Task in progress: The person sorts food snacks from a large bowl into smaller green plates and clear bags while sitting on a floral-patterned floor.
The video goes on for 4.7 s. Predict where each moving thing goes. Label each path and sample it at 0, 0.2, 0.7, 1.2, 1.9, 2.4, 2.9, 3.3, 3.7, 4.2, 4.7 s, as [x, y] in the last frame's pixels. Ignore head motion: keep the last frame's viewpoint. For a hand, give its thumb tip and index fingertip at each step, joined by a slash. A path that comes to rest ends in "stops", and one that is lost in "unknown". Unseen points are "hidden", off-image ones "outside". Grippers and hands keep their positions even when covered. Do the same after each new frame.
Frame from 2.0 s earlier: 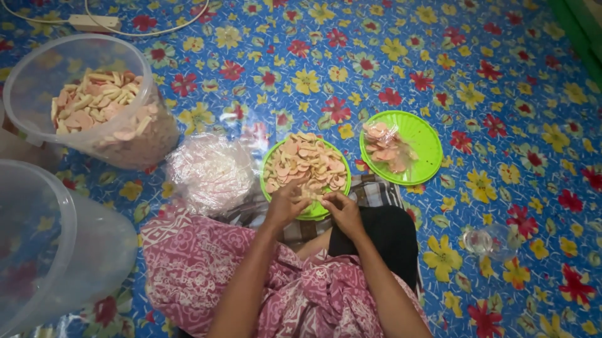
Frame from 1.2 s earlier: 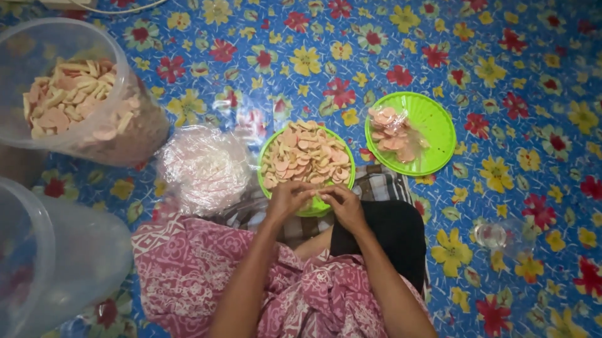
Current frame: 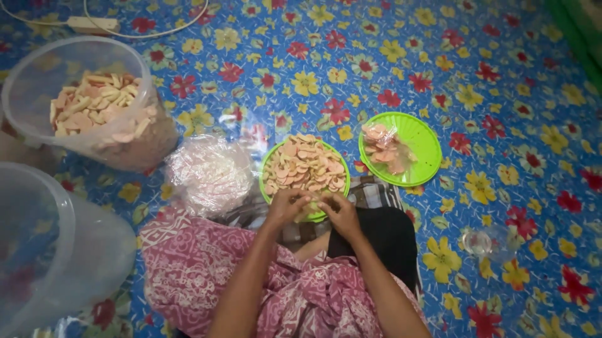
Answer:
small clear plastic snack bag: [313, 204] [313, 208] [314, 203] [317, 193] [383, 157] hidden hidden hidden hidden hidden hidden
left hand: [310, 201]/[309, 197] [313, 206]/[311, 202] [309, 201]/[306, 202] [304, 183]/[305, 179] [307, 192]/[309, 181] [297, 190]/[301, 182] [206, 165]/[207, 158] [219, 181]/[207, 166] [215, 169]/[203, 150] [207, 159]/[201, 152] [208, 163]/[202, 159]
right hand: [319, 206]/[322, 200] [317, 210]/[318, 208] [319, 210]/[320, 207] [332, 198]/[332, 196] [374, 165]/[381, 168] [329, 197]/[331, 190] [330, 200]/[332, 193] [327, 201]/[329, 193] stops

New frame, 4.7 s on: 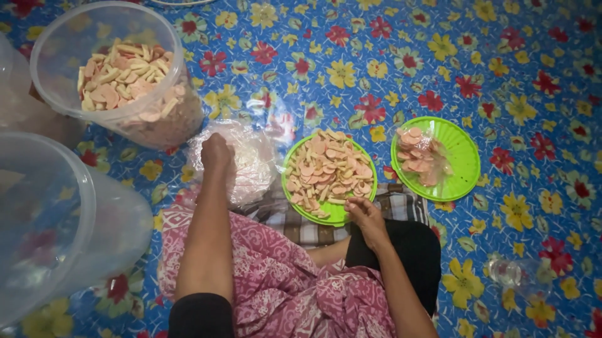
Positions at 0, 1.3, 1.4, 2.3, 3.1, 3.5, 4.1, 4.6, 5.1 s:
small clear plastic snack bag: hidden [322, 206] [322, 205] [337, 190] [340, 186] [334, 182] [332, 202] [334, 206] [334, 208]
left hand: [229, 149]/[224, 144] [309, 178]/[308, 183] [317, 186]/[314, 188] [250, 156]/[235, 140] [318, 192]/[319, 168] [313, 186]/[310, 167] [328, 205]/[337, 186] [332, 201]/[332, 199] [326, 207]/[325, 201]
right hand: [349, 206]/[349, 198] [357, 201]/[353, 195] [355, 201]/[352, 196] [362, 191]/[361, 191] [364, 198]/[363, 199] [355, 203]/[356, 203] [349, 200]/[353, 183] [343, 204]/[346, 201] [349, 201]/[351, 202]

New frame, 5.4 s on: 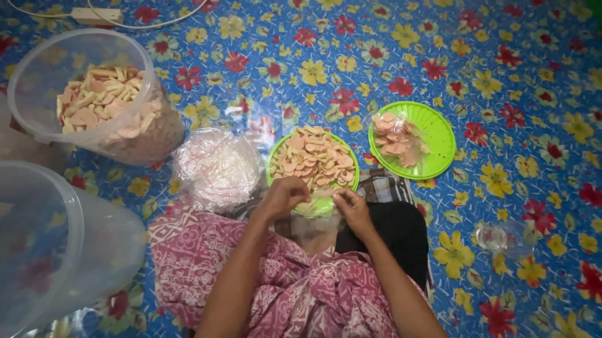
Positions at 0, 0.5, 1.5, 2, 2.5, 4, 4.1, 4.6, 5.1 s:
small clear plastic snack bag: [318, 207] [308, 185] [313, 191] [305, 199] [297, 191] [318, 196] stops
left hand: [308, 203]/[307, 197] [277, 167]/[274, 158] [301, 191]/[304, 184] [290, 195]/[291, 188] [250, 185]/[250, 180] [314, 205]/[308, 205] [314, 207]/[307, 207] [302, 202]/[308, 192] [321, 211]/[322, 191]
right hand: [335, 197]/[334, 196] [346, 189]/[343, 189] [346, 185]/[342, 179] [316, 217]/[318, 196] [338, 189]/[336, 185] [328, 202]/[326, 205] [327, 206]/[321, 211] [337, 212]/[324, 205] [328, 207]/[321, 203]

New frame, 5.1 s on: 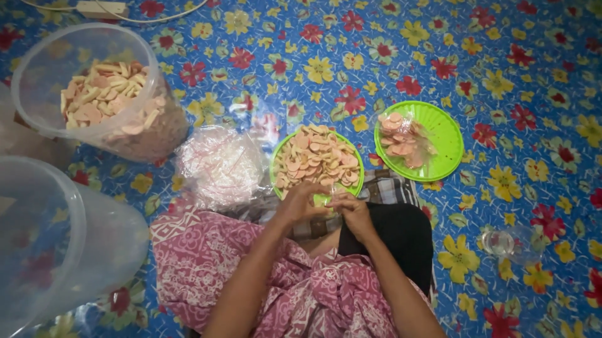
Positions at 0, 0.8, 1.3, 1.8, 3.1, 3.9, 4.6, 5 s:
small clear plastic snack bag: [326, 194] [294, 174] [297, 172] [319, 190] [320, 193] [309, 181] [292, 167] [296, 167]
handful of pink crackers: hidden [325, 175] [315, 178] [327, 190] hidden hidden hidden hidden
left hand: [328, 213]/[329, 192] [286, 160]/[281, 155] [293, 165]/[287, 158] [307, 196]/[309, 187] [322, 203]/[325, 184] [293, 181]/[298, 166] [286, 170]/[281, 155] [289, 170]/[287, 153]
right hand: [334, 208]/[328, 204] [321, 182]/[313, 173] [321, 177]/[317, 173] [338, 193]/[338, 186] [323, 192]/[326, 187] [336, 192]/[338, 187] [315, 183]/[305, 175] [314, 179]/[310, 173]

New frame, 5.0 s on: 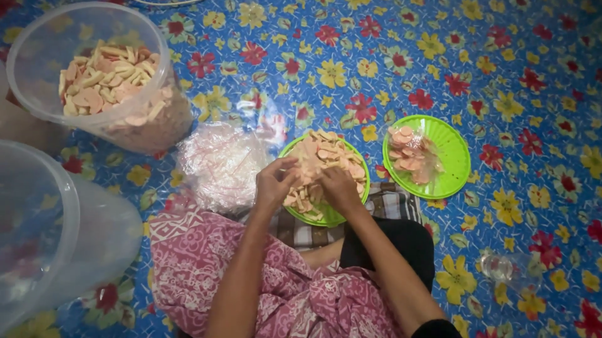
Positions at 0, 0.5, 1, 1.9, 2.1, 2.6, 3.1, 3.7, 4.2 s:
small clear plastic snack bag: [307, 174] [321, 191] [326, 204] [329, 199] [331, 197] [331, 194] [324, 206] [331, 203] [440, 155]
handful of pink crackers: hidden [332, 193] [328, 204] [330, 198] [332, 196] [327, 194] [322, 205] [330, 204] hidden
left hand: [300, 177]/[299, 160] [307, 193]/[313, 179] [313, 214]/[321, 195] [326, 203]/[324, 193] [335, 198]/[334, 193] [328, 192]/[325, 186] [324, 198]/[323, 197] [321, 191]/[321, 183] [306, 187]/[306, 179]
right hand: [323, 187]/[319, 180] [341, 194]/[342, 188] [335, 205]/[336, 199] [332, 207]/[331, 199] [335, 202]/[336, 196] [347, 193]/[341, 188] [332, 209]/[331, 205] [346, 213]/[346, 209] [464, 159]/[470, 151]

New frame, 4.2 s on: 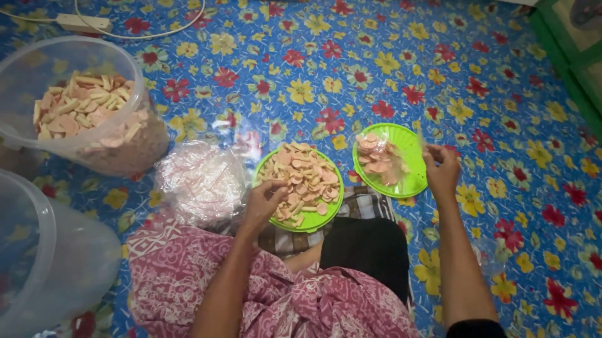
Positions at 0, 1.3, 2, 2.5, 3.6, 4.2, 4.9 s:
small clear plastic snack bag: hidden hidden [240, 185] [292, 208] [306, 197] [306, 199] [309, 204]
left hand: [285, 190]/[285, 183] [232, 182]/[220, 169] [246, 164]/[245, 162] [287, 217]/[289, 210] [302, 193]/[300, 194] [307, 199]/[305, 202] [304, 207]/[299, 209]
right hand: [425, 155]/[429, 147] [307, 207]/[305, 202] [306, 205]/[304, 200] [308, 209]/[305, 203] [311, 204]/[310, 202] [306, 206]/[309, 204] [312, 209]/[308, 211]

